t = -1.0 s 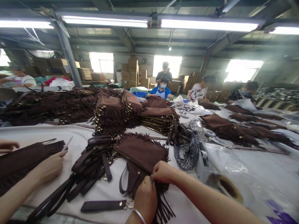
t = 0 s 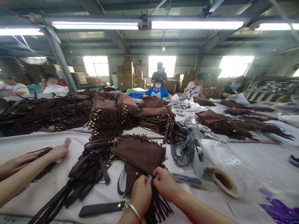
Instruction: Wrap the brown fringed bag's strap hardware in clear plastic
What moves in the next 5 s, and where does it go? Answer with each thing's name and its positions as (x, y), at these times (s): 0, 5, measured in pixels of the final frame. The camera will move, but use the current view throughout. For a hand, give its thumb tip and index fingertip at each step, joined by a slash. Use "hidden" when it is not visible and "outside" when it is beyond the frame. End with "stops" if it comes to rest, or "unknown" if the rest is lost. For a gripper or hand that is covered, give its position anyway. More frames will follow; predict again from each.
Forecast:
brown fringed bag: (139, 159) (155, 164)
left hand: (150, 180)/(151, 184) (146, 159)/(144, 159)
right hand: (159, 180)/(154, 177) (174, 200)/(172, 201)

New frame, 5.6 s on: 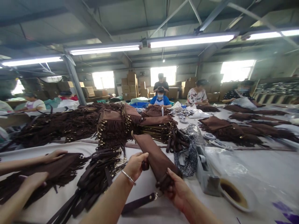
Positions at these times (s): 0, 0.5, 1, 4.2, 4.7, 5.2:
brown fringed bag: (156, 161) (163, 158) (160, 154) (154, 151) (143, 162) (141, 162)
dark brown wrist strap with clasp: (139, 203) (162, 196) (160, 190) hidden (164, 196) (158, 199)
small clear plastic sheet: hidden hidden hidden (252, 171) (176, 175) (167, 185)
left hand: (148, 153)/(147, 157) (121, 145)/(120, 149) (144, 163)/(144, 164) unknown
right hand: (167, 169)/(164, 173) (175, 148)/(170, 149) (169, 145)/(163, 146) (262, 180)/(256, 180) (178, 179)/(175, 173) (171, 194)/(174, 196)

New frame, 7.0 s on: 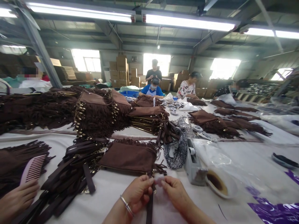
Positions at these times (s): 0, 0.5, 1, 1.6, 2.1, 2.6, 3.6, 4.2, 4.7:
brown fringed bag: (128, 157) (128, 158) (129, 157) (128, 157) (128, 157) (128, 160) (129, 159) (129, 165) (129, 166)
dark brown wrist strap with clasp: (150, 205) (150, 206) (150, 208) (149, 208) (149, 209) (152, 218) (152, 209) (149, 217) (148, 218)
small clear plastic sheet: (160, 190) (161, 193) (161, 198) (160, 199) (158, 193) (154, 198) (148, 190) (140, 191) hidden
left hand: (155, 179)/(150, 182) (155, 178)/(149, 183) (155, 173)/(148, 178) (156, 173)/(150, 180) (156, 176)/(151, 183) (153, 184)/(150, 191) (150, 175)/(151, 182) (147, 193)/(144, 199) (145, 195)/(148, 200)
right hand: (161, 181)/(159, 187) (161, 184)/(162, 189) (161, 189)/(160, 191) (160, 189)/(158, 191) (157, 183)/(157, 190) (153, 179)/(156, 190) (154, 186)/(151, 191) (147, 192)/(144, 195) (145, 193)/(144, 195)

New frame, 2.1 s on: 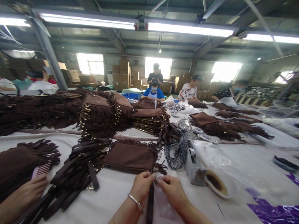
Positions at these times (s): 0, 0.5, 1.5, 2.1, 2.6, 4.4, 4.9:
brown fringed bag: (131, 156) (131, 158) (131, 157) (132, 163) (131, 164) hidden hidden
dark brown wrist strap with clasp: (150, 204) (153, 212) (153, 204) (150, 211) (149, 212) hidden hidden
small clear plastic sheet: (158, 190) (155, 194) (149, 186) (142, 188) hidden hidden hidden
left hand: (157, 173)/(152, 180) (154, 180)/(151, 188) (151, 173)/(152, 179) (148, 189)/(146, 194) (147, 191)/(149, 196) unknown
right hand: (158, 180)/(157, 186) (154, 177)/(157, 187) (155, 183)/(152, 188) (148, 189)/(146, 191) (146, 189)/(145, 191) (203, 162)/(202, 166) (205, 173)/(204, 177)

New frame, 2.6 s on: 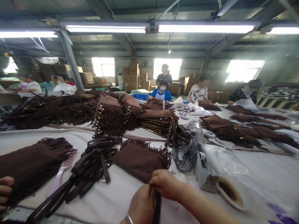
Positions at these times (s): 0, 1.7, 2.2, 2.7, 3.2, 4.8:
dark brown wrist strap with clasp: (157, 210) hidden hidden hidden (157, 207) (156, 223)
piece of clear tape: hidden hidden (215, 175) (198, 192) (152, 190) (154, 194)
right hand: (154, 187)/(153, 189) (214, 166)/(213, 171) (216, 178)/(215, 182) (201, 195)/(201, 203) (155, 190)/(157, 196) (157, 198)/(157, 196)

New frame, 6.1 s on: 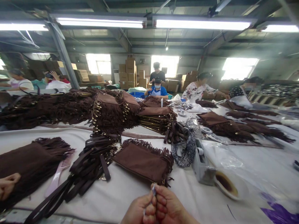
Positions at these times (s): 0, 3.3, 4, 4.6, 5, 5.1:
brown fringed bag: (143, 162) (144, 142) stops
dark brown wrist strap with clasp: (155, 210) hidden (152, 172) (150, 177) (154, 180) (156, 174)
small clear plastic sheet: hidden hidden (179, 172) (162, 170) (168, 189) (167, 191)
right hand: (154, 185)/(159, 199) (181, 153)/(179, 151) (184, 188)/(183, 191) (162, 168)/(163, 175) (170, 188)/(172, 193) (169, 192)/(171, 197)

